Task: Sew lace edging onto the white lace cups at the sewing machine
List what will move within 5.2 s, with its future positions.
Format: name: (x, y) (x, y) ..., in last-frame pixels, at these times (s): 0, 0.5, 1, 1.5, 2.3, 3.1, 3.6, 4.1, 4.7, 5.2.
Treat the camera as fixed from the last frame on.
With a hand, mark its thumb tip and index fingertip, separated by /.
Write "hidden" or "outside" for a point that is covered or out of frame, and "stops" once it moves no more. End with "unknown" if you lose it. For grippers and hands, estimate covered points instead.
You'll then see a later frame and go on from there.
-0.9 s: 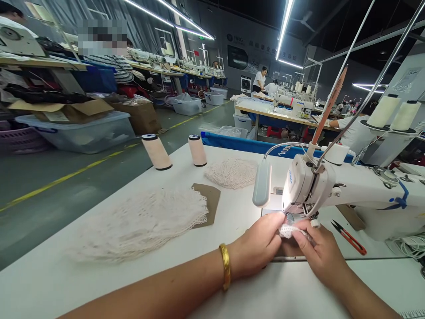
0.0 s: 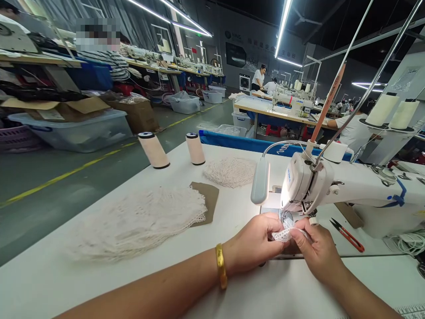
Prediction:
white lace cup: (285, 231) (285, 231) (286, 235) (286, 229) (288, 222) (281, 218) (281, 217) (278, 211) (278, 222) (283, 253)
left hand: (290, 241)/(272, 248) (292, 240)/(275, 248) (282, 254)/(284, 266) (284, 245)/(281, 256) (286, 233)/(278, 246) (276, 233)/(273, 244) (273, 235)/(277, 245) unknown
right hand: (295, 229)/(293, 239) (294, 228)/(293, 240) (286, 260)/(296, 271) (288, 246)/(298, 260) (295, 235)/(287, 242) (298, 243)/(284, 244) (298, 240)/(284, 241) (297, 232)/(283, 230) (296, 238)/(279, 231) (303, 238)/(286, 239)

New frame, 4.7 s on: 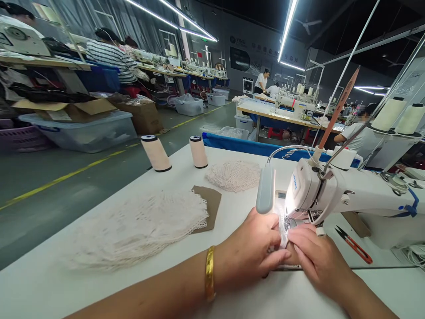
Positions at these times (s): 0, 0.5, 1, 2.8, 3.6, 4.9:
white lace cup: (283, 229) (288, 262) (288, 259) (281, 215) (266, 240) (283, 285)
left hand: (283, 246)/(269, 252) (280, 246)/(278, 253) (282, 247)/(281, 251) (283, 230)/(282, 239) (258, 237)/(247, 247) (279, 241)/(283, 251)
right hand: (301, 247)/(284, 239) (308, 247)/(291, 247) (307, 252)/(290, 253) (304, 239)/(288, 226) (280, 275)/(261, 265) (294, 250)/(293, 261)

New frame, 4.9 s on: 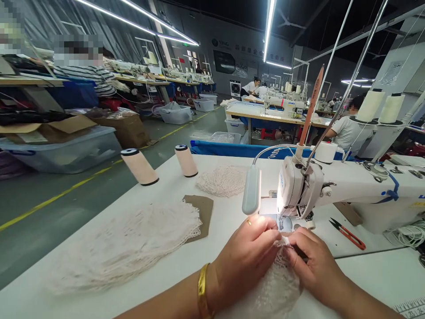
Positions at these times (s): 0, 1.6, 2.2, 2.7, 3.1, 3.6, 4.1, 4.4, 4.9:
white lace cup: (279, 282) (281, 286) (280, 285) (282, 285) (307, 299) (305, 282) (295, 267) (294, 264) (293, 258)
right hand: (289, 247)/(289, 257) (294, 249)/(286, 251) (297, 251)/(286, 255) (297, 251)/(285, 254) (301, 266)/(305, 273) (293, 239)/(294, 242) (292, 242)/(283, 248) (293, 238)/(283, 241) (293, 235)/(281, 235)

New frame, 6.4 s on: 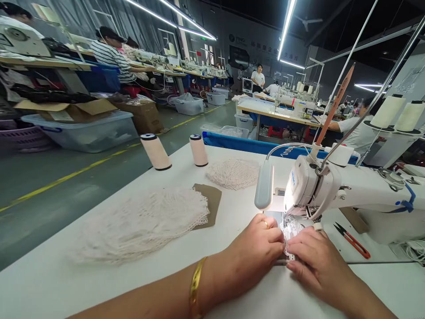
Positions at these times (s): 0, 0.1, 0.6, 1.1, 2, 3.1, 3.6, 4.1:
white lace cup: (290, 234) (289, 232) (289, 230) (288, 231) (278, 226) (281, 228) (280, 226) (279, 216)
left hand: (281, 246)/(282, 258) (281, 248)/(282, 259) (279, 244)/(284, 248) (280, 233)/(283, 240) (274, 236)/(262, 243) (278, 239)/(278, 247) (273, 247)/(273, 262) (281, 231)/(277, 242)
right hand: (290, 260)/(286, 261) (290, 260)/(287, 261) (292, 251)/(286, 252) (292, 243)/(284, 243) (297, 241)/(285, 236) (298, 241)/(289, 245) (299, 244)/(286, 246) (296, 235)/(287, 227)

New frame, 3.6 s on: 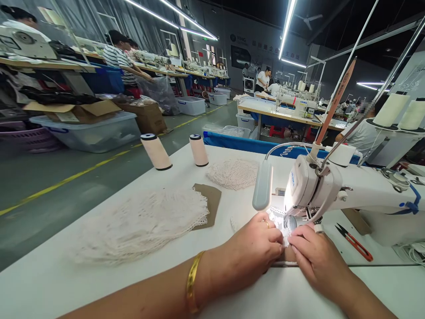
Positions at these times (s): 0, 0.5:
white lace cup: (280, 227) (279, 216)
left hand: (273, 248)/(273, 263) (281, 231)/(277, 242)
right hand: (299, 245)/(286, 247) (297, 235)/(288, 227)

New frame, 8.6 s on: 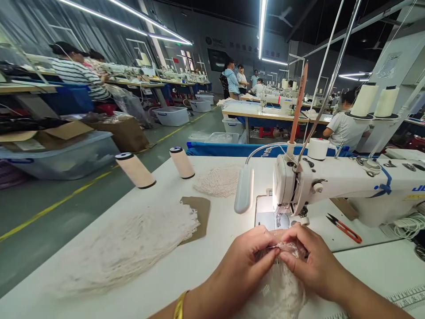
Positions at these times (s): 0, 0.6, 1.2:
left hand: (280, 248)/(287, 256) (285, 247)/(282, 254) (275, 238)/(268, 249)
right hand: (284, 253)/(283, 249) (285, 245)/(287, 251) (286, 236)/(286, 244)

